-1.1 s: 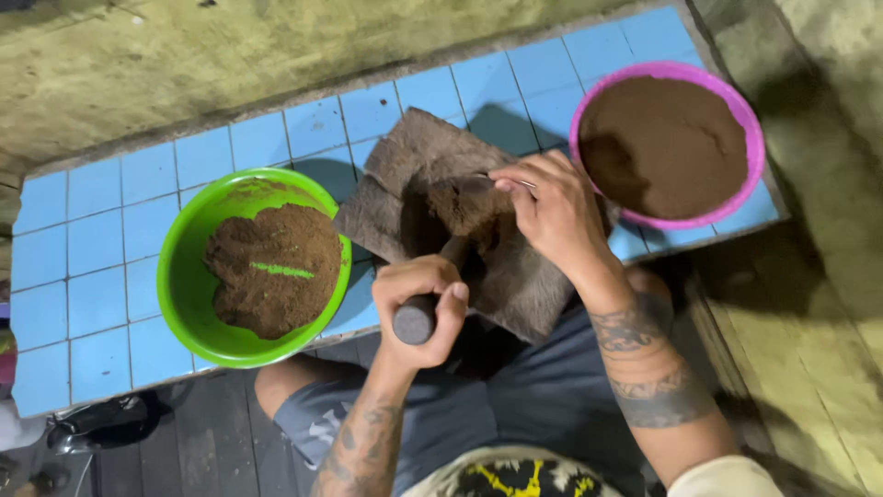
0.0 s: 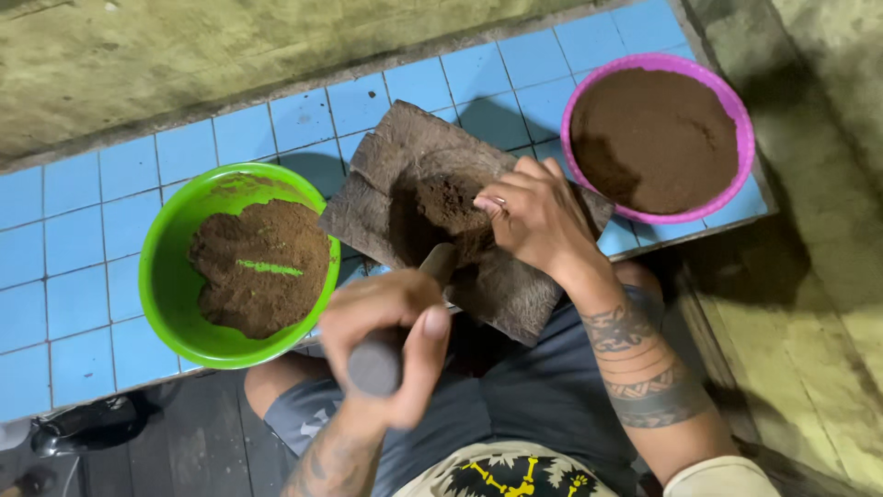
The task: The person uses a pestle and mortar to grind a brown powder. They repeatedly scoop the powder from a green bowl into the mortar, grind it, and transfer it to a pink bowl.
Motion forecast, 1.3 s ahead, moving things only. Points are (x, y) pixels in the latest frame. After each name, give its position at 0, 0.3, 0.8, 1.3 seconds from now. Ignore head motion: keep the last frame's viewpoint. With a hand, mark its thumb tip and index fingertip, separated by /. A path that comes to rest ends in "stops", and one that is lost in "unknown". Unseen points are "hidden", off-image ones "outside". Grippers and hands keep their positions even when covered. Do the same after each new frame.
dark wooden pestle: (410, 306) (428, 283) (411, 280) (405, 286)
small metal spoon: (488, 203) (466, 192) (487, 194) (464, 200)
left hand: (443, 308)/(414, 352) (461, 282)/(436, 315) (420, 267)/(412, 314) (425, 276)/(413, 326)
right hand: (477, 207)/(483, 213) (475, 205)/(464, 196) (492, 181)/(499, 190) (469, 208)/(467, 205)

